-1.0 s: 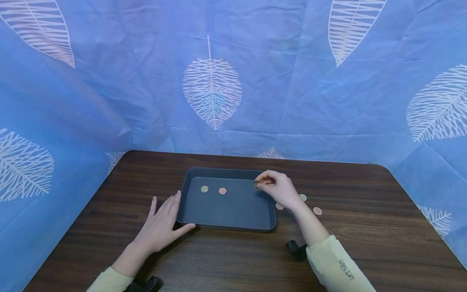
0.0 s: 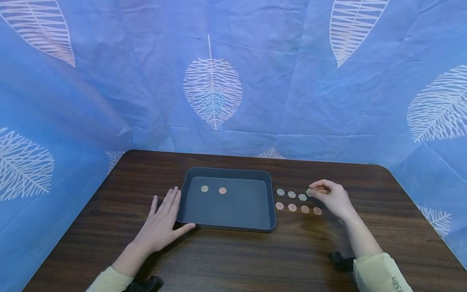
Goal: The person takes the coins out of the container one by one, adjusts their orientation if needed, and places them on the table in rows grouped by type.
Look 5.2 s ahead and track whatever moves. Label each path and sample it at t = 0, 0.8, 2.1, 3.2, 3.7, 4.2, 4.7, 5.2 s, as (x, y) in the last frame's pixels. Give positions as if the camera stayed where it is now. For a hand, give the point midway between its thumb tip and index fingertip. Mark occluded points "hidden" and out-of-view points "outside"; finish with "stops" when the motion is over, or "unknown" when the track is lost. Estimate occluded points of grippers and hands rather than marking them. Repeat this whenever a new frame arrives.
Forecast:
right hand: (315, 189) (319, 196) (305, 184) (228, 182) (225, 186) (224, 189) stops

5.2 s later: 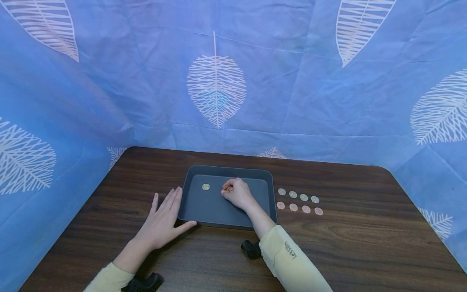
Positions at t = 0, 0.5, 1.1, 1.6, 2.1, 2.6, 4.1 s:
copper coin: (223, 191) (223, 192) (222, 192) (239, 192) (276, 191) (315, 198) (329, 212)
right hand: (227, 191) (226, 192) (225, 190) (244, 188) (282, 185) (321, 192) (335, 206)

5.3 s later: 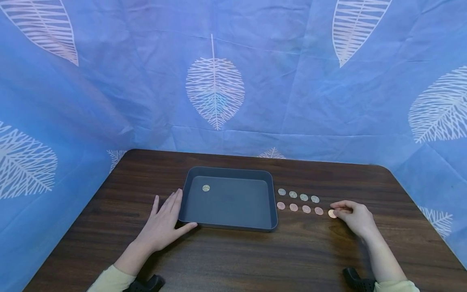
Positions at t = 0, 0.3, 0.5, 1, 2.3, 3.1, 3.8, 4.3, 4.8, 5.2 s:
right hand: (338, 210) (338, 209) (338, 208) (318, 197) (230, 176) (208, 178) (210, 184) (210, 187) stops

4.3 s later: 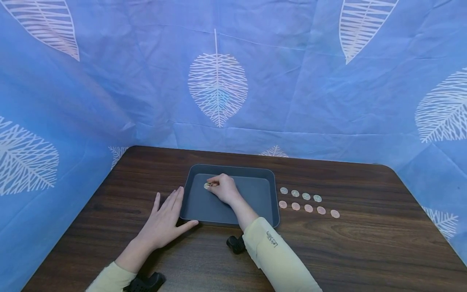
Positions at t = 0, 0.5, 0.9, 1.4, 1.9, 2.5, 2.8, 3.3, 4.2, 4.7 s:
gold coin: (207, 186) (207, 188) (208, 188) (203, 190) (203, 191) (228, 186) (251, 182) (295, 182) (327, 197) hidden
right hand: (212, 185) (213, 188) (213, 188) (211, 188) (210, 189) (235, 184) (259, 180) (303, 180) (335, 194) unknown

